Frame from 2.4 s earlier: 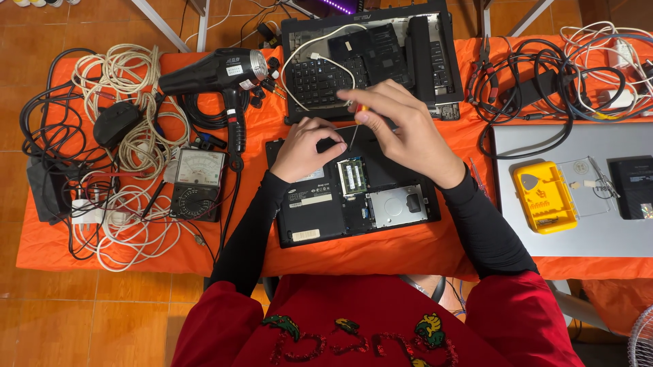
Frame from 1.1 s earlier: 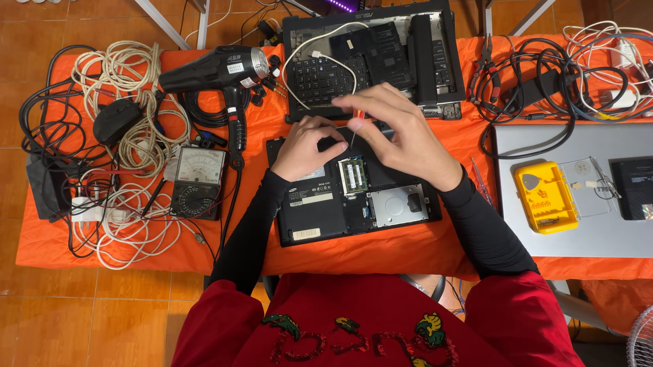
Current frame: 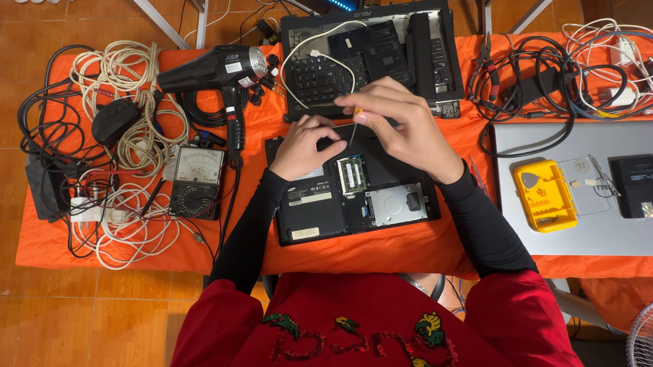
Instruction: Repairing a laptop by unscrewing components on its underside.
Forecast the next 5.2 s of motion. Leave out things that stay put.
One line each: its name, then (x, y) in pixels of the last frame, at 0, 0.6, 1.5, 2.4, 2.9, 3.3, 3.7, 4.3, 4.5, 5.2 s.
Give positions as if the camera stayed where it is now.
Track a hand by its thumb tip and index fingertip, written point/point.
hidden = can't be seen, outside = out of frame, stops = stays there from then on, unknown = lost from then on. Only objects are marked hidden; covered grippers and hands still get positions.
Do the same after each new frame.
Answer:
yellow and red screwdriver: (356, 118) (356, 121) (361, 115) (369, 100) (370, 97) (373, 96) (370, 99) (368, 102) stops
right hand: (352, 119)/(341, 102) (348, 124)/(340, 109) (351, 115)/(343, 97) (365, 95)/(361, 57) (366, 93)/(365, 57) (365, 93)/(365, 62) (364, 94)/(364, 63) (373, 93)/(364, 69) (365, 95)/(358, 71) (367, 96)/(358, 63)

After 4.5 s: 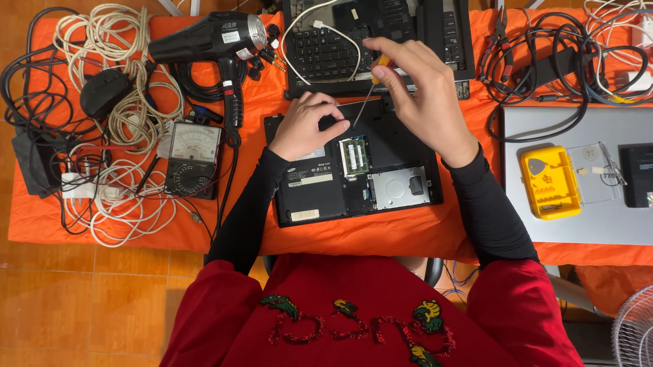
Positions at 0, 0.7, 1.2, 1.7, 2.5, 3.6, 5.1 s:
yellow and red screwdriver: (375, 80) (373, 80) (370, 79) (371, 79) (371, 85) (348, 119) (353, 107)
right hand: (374, 70)/(367, 42) (375, 71)/(367, 34) (375, 71)/(363, 32) (374, 70)/(372, 55) (380, 74)/(372, 73) (343, 124)/(334, 105) (346, 110)/(345, 92)

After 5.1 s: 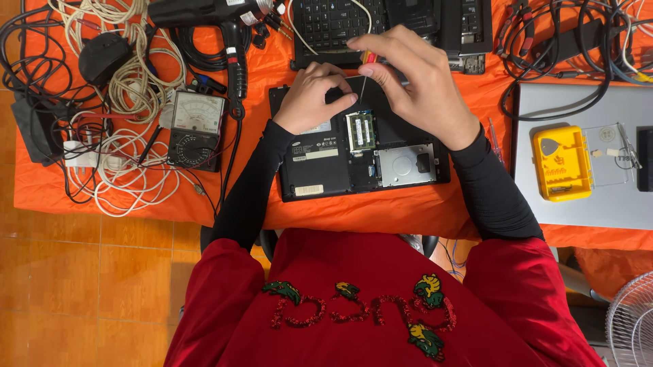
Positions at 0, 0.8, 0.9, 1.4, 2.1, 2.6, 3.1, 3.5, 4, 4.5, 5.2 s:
yellow and red screwdriver: (367, 66) (379, 53) (379, 54) (380, 55) (372, 62) stops
right hand: (359, 70)/(360, 48) (388, 44)/(376, 16) (384, 44)/(377, 15) (394, 48)/(376, 18) (363, 62)/(361, 38) (367, 67)/(366, 43) (382, 65)/(369, 40) (359, 68)/(356, 46) (372, 63)/(361, 38) (375, 61)/(363, 37) (363, 71)/(357, 43)

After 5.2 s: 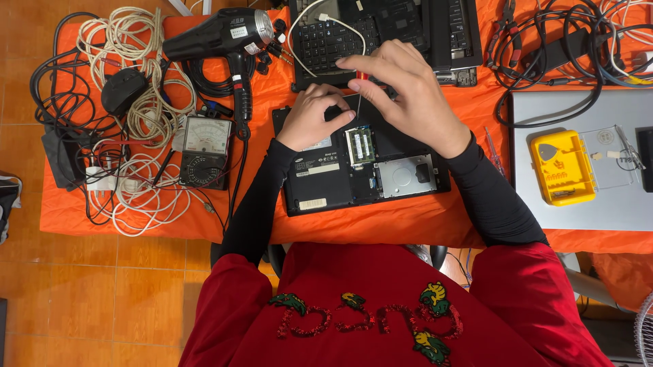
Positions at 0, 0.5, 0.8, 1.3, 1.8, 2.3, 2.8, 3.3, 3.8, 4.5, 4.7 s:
right hand: (353, 88)/(344, 64) (353, 85)/(341, 61) (353, 85)/(346, 66) (355, 85)/(347, 63) (357, 80)/(346, 53) (355, 81)/(346, 56) (365, 74)/(346, 51) (368, 72)/(348, 56) (375, 70)/(354, 49) (353, 77)/(348, 47) (366, 70)/(351, 46)

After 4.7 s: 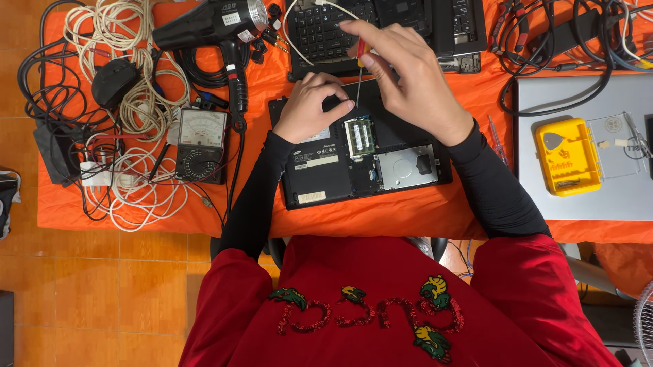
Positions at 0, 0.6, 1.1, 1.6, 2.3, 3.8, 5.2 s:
right hand: (366, 58)/(350, 32) (364, 57)/(352, 27) (366, 55)/(351, 28) (370, 55)/(352, 31) (367, 54)/(353, 33) (366, 62)/(348, 47) (356, 65)/(335, 44)

